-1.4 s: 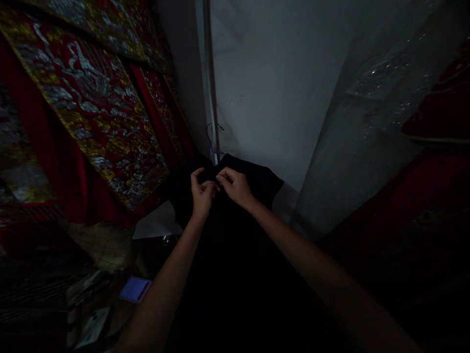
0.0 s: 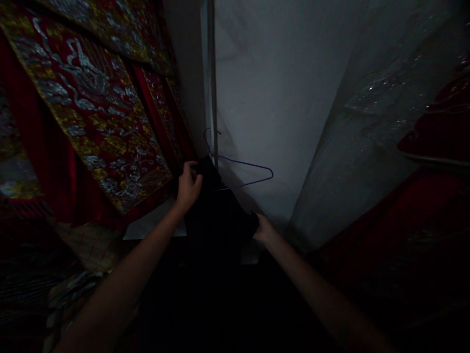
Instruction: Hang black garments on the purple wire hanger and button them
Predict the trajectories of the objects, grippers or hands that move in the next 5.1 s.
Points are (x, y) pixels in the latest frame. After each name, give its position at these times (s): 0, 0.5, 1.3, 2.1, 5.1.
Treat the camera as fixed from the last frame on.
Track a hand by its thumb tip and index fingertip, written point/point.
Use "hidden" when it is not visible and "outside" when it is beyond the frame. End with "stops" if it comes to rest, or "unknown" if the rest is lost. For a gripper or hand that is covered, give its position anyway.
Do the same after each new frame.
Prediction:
black short-sleeved garment: (219, 240) (186, 274) (229, 266) (212, 261) (213, 239)
left hand: (199, 176)/(197, 164) (172, 209)/(172, 205) (217, 270)/(216, 264) (165, 207)/(168, 208) (145, 179)/(159, 176)
right hand: (249, 212)/(248, 212) (210, 219)/(209, 225) (242, 201)/(227, 200) (247, 185)/(247, 189) unknown

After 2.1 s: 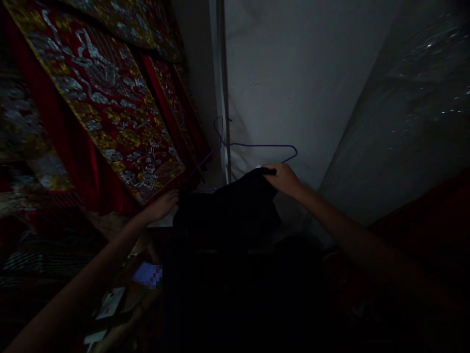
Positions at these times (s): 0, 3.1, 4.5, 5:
black short-sleeved garment: (228, 250) (228, 229) (192, 257) (228, 216)
purple wire hanger: (229, 160) (229, 160) (202, 185) (236, 139)
left hand: (181, 197)/(184, 198) (160, 171)/(173, 168) (211, 172)/(231, 173) (190, 193)/(203, 194)

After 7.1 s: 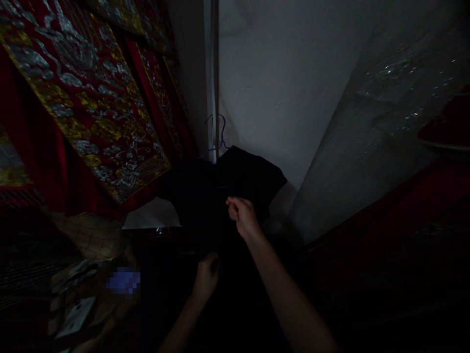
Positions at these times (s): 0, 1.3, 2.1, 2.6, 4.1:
black short-sleeved garment: (220, 235) (209, 242) (232, 263) (210, 254) (226, 235)
right hand: (228, 197)/(227, 205) (227, 226)/(226, 235) (229, 202)/(230, 210) (235, 180)/(241, 187) (278, 167)/(268, 169)

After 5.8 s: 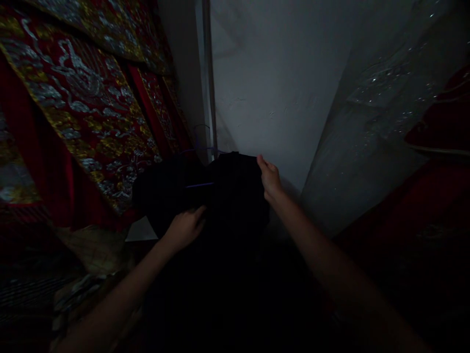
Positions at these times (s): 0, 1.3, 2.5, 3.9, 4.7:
black short-sleeved garment: (217, 235) (222, 238) (224, 243) (208, 298) (204, 266)
left hand: (202, 219)/(206, 207) (222, 234)/(213, 231) (219, 215)/(210, 212) (206, 257)/(210, 256) (184, 242)/(186, 242)
right hand: (255, 154)/(249, 162) (226, 261)/(226, 264) (252, 155)/(250, 162) (198, 258)/(196, 244) (228, 181)/(232, 190)

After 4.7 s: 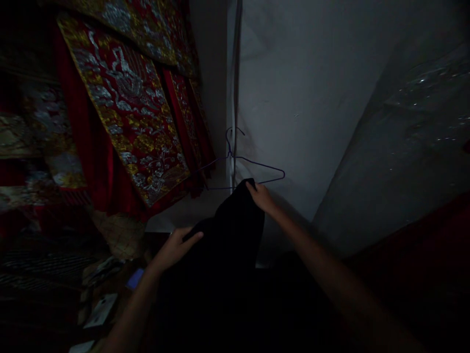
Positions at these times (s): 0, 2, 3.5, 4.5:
black short-sleeved garment: (220, 263) (232, 244) (232, 236) (229, 242)
purple wire hanger: (233, 171) (233, 171) (259, 171) (239, 167)
left hand: (202, 237)/(204, 237) (193, 164)/(192, 172) unknown
right hand: (247, 181)/(250, 191) (300, 172)/(285, 178) (275, 200)/(279, 173) (238, 256)/(240, 269)

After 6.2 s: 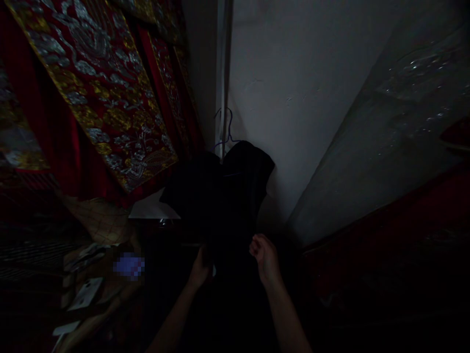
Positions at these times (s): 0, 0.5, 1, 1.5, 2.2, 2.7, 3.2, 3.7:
black short-sleeved garment: (226, 230) (228, 231) (227, 229) (221, 230) (216, 227) (226, 228) (222, 227) (221, 229)
left hand: (212, 259)/(208, 245) (207, 249)/(208, 254) (219, 261)/(215, 266) (223, 245)/(223, 244) (225, 246)/(226, 248) (232, 169)/(232, 171) stops
right hand: (256, 236)/(257, 242) (263, 236)/(264, 242) (261, 236)/(262, 241) (224, 243)/(226, 253) (226, 163)/(227, 169) (237, 166)/(240, 176) (239, 176)/(234, 182) (233, 165)/(235, 173)

